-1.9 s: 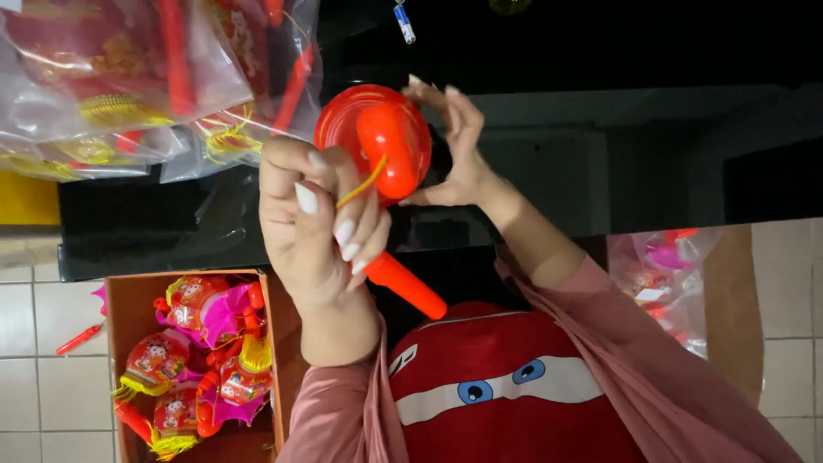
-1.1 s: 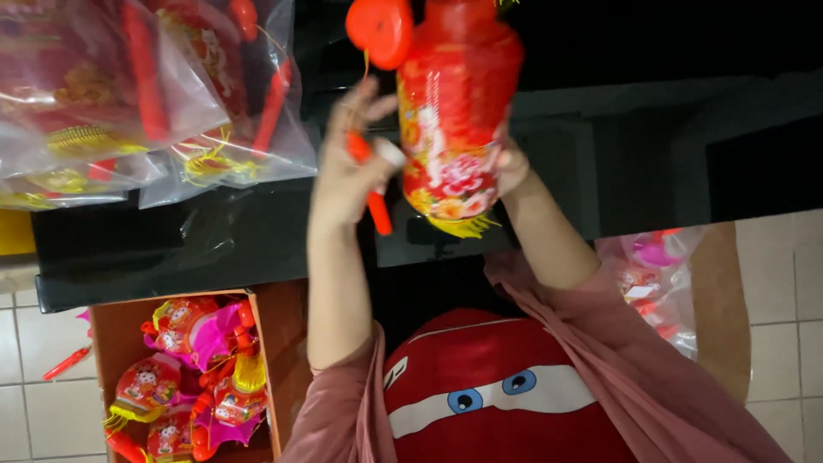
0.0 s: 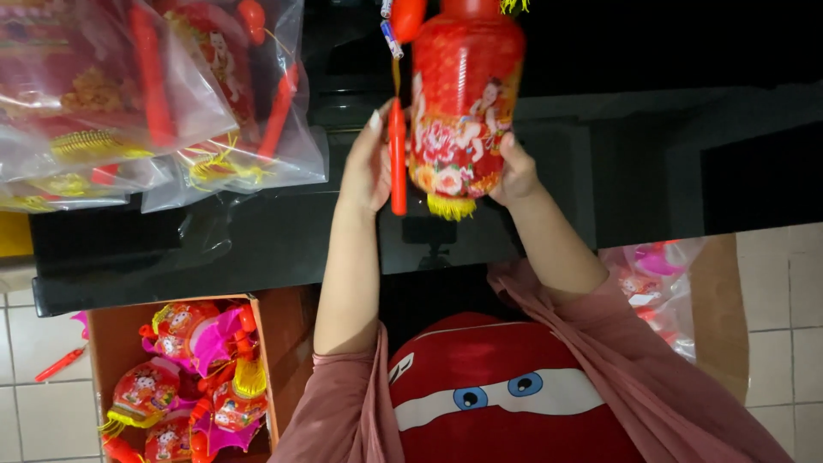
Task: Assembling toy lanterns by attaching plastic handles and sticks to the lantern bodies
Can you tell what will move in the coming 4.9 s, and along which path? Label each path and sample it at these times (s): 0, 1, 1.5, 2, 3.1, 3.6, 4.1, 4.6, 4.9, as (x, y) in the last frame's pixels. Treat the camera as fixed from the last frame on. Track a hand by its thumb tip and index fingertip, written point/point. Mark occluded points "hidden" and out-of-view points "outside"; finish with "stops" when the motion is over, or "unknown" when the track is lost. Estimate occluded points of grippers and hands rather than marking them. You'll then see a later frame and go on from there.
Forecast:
red printed toy lantern with yellow tassel: (463, 103) (453, 148) (445, 158) (483, 97) (480, 88) (457, 103) (403, 107) (375, 110) (345, 113)
red plastic handle tube: (397, 161) (382, 177) (383, 180) (410, 157) (405, 138) (380, 126) (351, 127) stops
left hand: (378, 119)/(397, 103) (406, 135)/(403, 105) (400, 133)/(391, 101) (421, 156)/(414, 103) (409, 139)/(423, 132) (433, 171)/(409, 104) (408, 164)/(375, 104) (381, 161)/(368, 107) (382, 162)/(362, 122)
right hand: (501, 129)/(474, 98) (450, 150)/(499, 148) (438, 163)/(492, 159) (481, 153)/(521, 93) (528, 109)/(493, 88) (476, 145)/(500, 79) (442, 211)/(426, 158) (431, 202)/(414, 209) (461, 248)/(435, 231)

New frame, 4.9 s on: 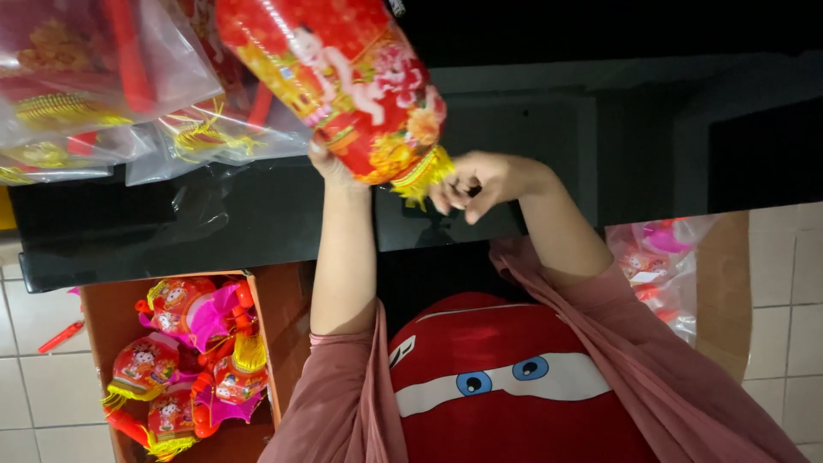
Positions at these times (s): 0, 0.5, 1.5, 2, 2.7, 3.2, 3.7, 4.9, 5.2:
red printed toy lantern with yellow tassel: (341, 77) (433, 74) (421, 70) (437, 112) (420, 55) (348, 73) (380, 89) (423, 77) (423, 77)
red plastic handle tube: (349, 98) (351, 101) (350, 103) (346, 110) (340, 119) (398, 135) (436, 143) (457, 157) (446, 160)
left hand: (381, 133)/(359, 89) (395, 131)/(362, 107) (364, 105)/(365, 69) (375, 105)/(367, 64) (348, 115)/(364, 121) (376, 127)/(420, 107) (374, 128)/(392, 88) (390, 146)/(396, 110) (387, 149)/(394, 117)
right hand: (465, 226)/(437, 208) (475, 145)/(464, 80) (443, 167)/(468, 67) (442, 127)/(521, 86) (455, 129)/(472, 63) (486, 139)/(447, 111) (461, 163)/(457, 151) (477, 187)/(503, 104) (463, 180)/(465, 150)

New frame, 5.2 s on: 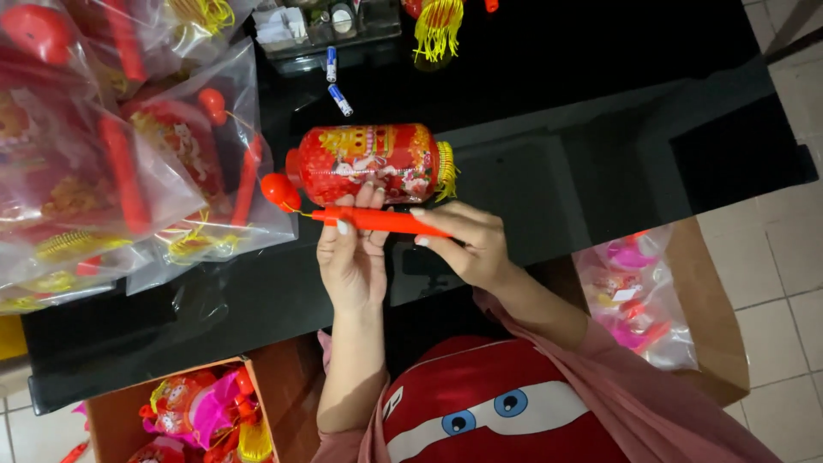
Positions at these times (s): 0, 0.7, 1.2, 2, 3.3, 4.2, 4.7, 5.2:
red printed toy lantern with yellow tassel: (366, 163) (366, 163) (329, 170) (336, 175) (342, 184) (347, 183) (353, 180) (365, 179)
red plastic handle tube: (399, 223) (423, 148) (389, 211) (351, 243) (390, 239) (394, 239) (410, 230) (434, 227)
blue and white battery: (331, 63) (331, 63) (331, 63) (331, 63) hidden (382, 231) (408, 203) (435, 191)
left hand: (348, 222)/(350, 195) (311, 232)/(330, 225) (368, 215)/(328, 212) (342, 226)/(318, 223) (388, 255)/(350, 248) (393, 256)/(351, 242) (375, 227)/(378, 225) (366, 209)/(388, 189)
right hand: (416, 237)/(411, 212) (438, 168)/(442, 139) (407, 220)/(396, 199) (356, 111)/(364, 105) (358, 82)/(318, 69) (403, 224)/(407, 208) (409, 237)/(404, 198) (442, 226)/(439, 197)

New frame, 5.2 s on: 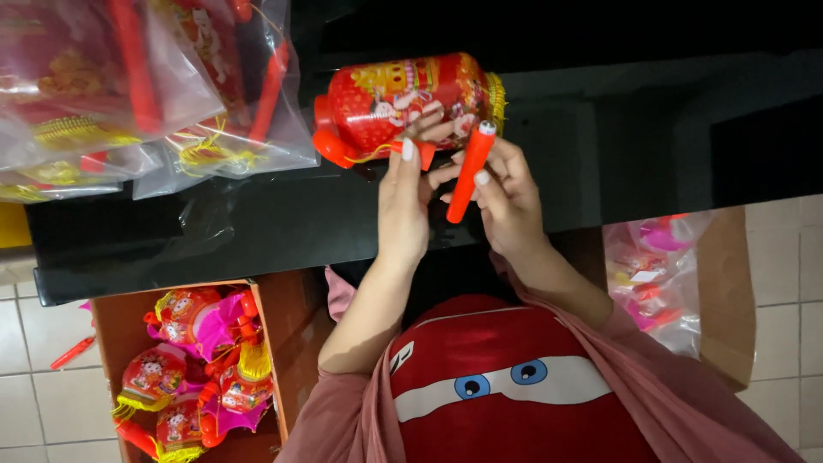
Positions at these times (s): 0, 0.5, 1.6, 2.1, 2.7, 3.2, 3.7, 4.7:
red printed toy lantern with yellow tassel: (405, 105) (412, 107) (428, 109) (430, 101) (428, 100) (435, 100) (449, 105) (448, 92)
red plastic handle tube: (471, 174) (475, 183) (476, 199) (469, 181) (474, 165) (465, 167) (472, 196) (466, 181)
left hand: (402, 141)/(428, 122) (437, 159)/(423, 148) (450, 167)/(445, 141) (441, 159)/(436, 133) (451, 149)/(444, 127) (447, 156)/(447, 130) (446, 174)/(460, 142) (439, 170)/(441, 135)
right hand: (480, 174)/(482, 141) (466, 188)/(467, 158) (476, 189)/(464, 178) (451, 192)/(473, 162) (459, 166)/(464, 143) (460, 175)/(454, 161) (474, 167)/(448, 208) (449, 193)/(459, 158)

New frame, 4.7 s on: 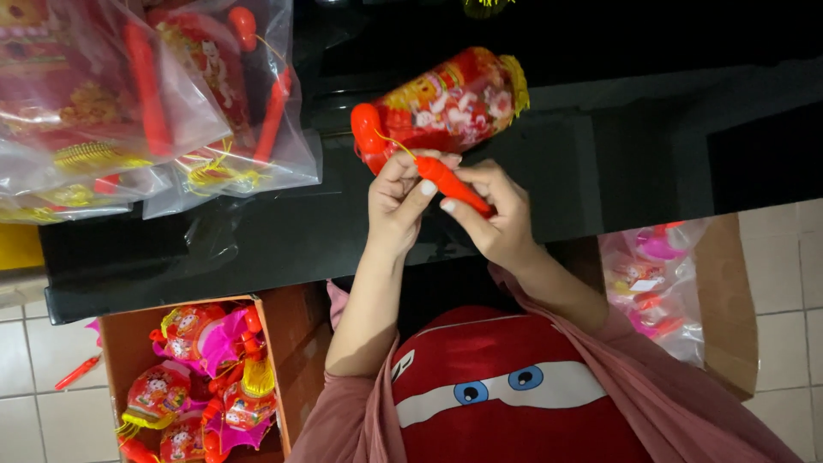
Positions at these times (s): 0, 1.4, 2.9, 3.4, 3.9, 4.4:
red printed toy lantern with yellow tassel: (444, 109) (455, 151) (429, 131) stops
red plastic handle tube: (463, 193) (544, 156) (499, 135) (495, 130) stops
left hand: (437, 182)/(439, 149) (480, 230)/(414, 113) (397, 157)/(410, 112) stops
right hand: (447, 204)/(456, 171) (533, 188)/(510, 153) (513, 116)/(480, 101) (507, 114)/(477, 97) (500, 116)/(476, 96) (494, 117)/(476, 95)

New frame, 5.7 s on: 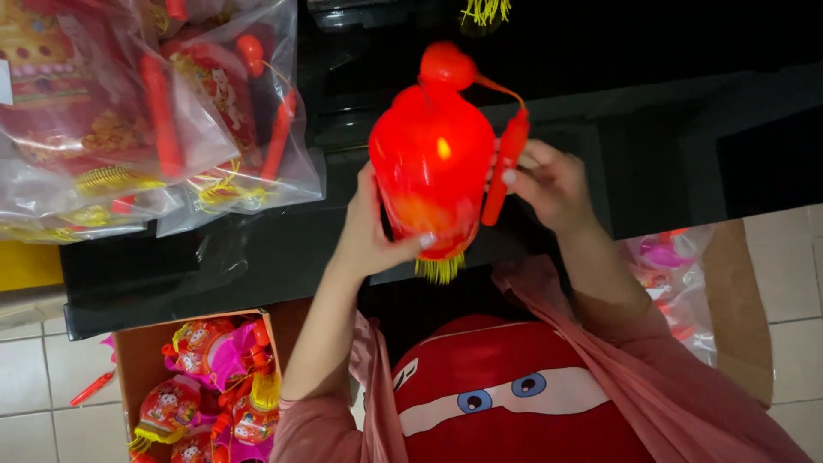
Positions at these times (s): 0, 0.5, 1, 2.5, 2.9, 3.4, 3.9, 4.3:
red printed toy lantern with yellow tassel: (432, 174) (411, 156) (373, 158) stops
red plastic handle tube: (503, 176) (495, 172) (521, 198) (508, 173) (503, 173) (499, 170) stops
left hand: (436, 242)/(395, 150) (396, 165)/(355, 154) (481, 172)/(482, 154) (457, 150)/(466, 133) (455, 146)/(464, 136) stops
right hand: (505, 173)/(506, 147) (496, 147)/(477, 142) (515, 184)/(496, 182) (517, 182)/(526, 173) (511, 188)/(519, 174) (512, 182)/(516, 167) (502, 189)/(507, 174) (503, 187)/(512, 172)

